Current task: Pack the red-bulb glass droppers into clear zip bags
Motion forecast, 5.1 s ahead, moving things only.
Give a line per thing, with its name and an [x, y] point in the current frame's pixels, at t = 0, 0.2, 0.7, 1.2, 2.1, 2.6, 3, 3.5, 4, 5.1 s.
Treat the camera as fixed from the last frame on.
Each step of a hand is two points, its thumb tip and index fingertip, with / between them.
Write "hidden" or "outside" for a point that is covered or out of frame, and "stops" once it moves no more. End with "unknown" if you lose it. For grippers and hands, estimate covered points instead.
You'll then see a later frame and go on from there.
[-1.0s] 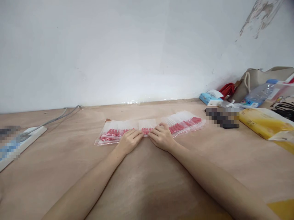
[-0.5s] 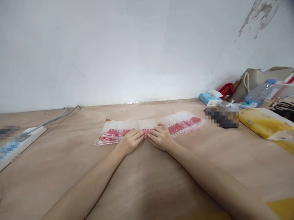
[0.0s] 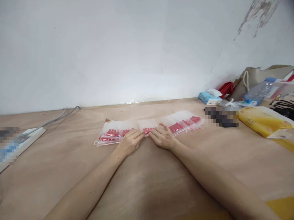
clear zip bag of red-bulb droppers: [147, 126] [147, 127] [147, 127] [144, 126] [127, 128] [127, 128] [127, 128] [127, 128] [127, 128] hidden
clear zip bag of red-bulb droppers: [168, 124] [168, 124] [168, 124] [167, 125] [149, 128] [150, 127] [150, 127] [150, 126] [151, 128] [136, 123]
clear zip bag of red-bulb droppers: [180, 120] [180, 120] [180, 120] [180, 120] [180, 120] [180, 120] [180, 120] [180, 120] [180, 120] [169, 125]
left hand: [141, 136]/[146, 136] [141, 136]/[145, 136] [140, 136]/[143, 135] [139, 133]/[143, 134] [150, 141]/[150, 140] [147, 137]/[148, 138] [145, 134]/[146, 137] [145, 135]/[146, 137] [145, 136]/[147, 139] [127, 128]/[137, 123]
right hand: [151, 134]/[152, 136] [157, 131]/[157, 133] [159, 131]/[160, 133] [159, 139]/[161, 131] [156, 142]/[154, 130] [162, 133]/[161, 135] [163, 133]/[162, 134] [148, 135]/[149, 137] [164, 131]/[165, 134] [160, 137]/[160, 129]

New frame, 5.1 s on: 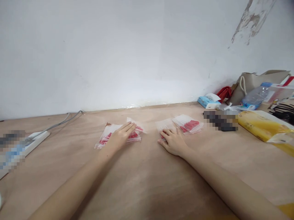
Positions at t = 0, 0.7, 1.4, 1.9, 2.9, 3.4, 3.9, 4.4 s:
clear zip bag of red-bulb droppers: [136, 126] [128, 130] stops
clear zip bag of red-bulb droppers: [167, 129] [156, 131] [155, 131] [156, 131] [156, 130] [156, 131] [156, 130] [141, 131]
clear zip bag of red-bulb droppers: [187, 123] [187, 123] [187, 123] [187, 123] [187, 123] [187, 123] [186, 122] [180, 123]
left hand: [127, 132]/[137, 127] [156, 143]/[157, 141] [151, 140]/[152, 141] [150, 140]/[152, 140] [151, 140]/[152, 142] [150, 140]/[151, 143] [148, 137]/[154, 133] [137, 140]/[140, 133]
right hand: [159, 140]/[159, 133] [166, 140]/[161, 134] [165, 142]/[162, 137] [169, 137]/[168, 139] [157, 138]/[156, 140] [169, 134]/[171, 138] [180, 128]/[183, 122] [179, 131]/[178, 130]

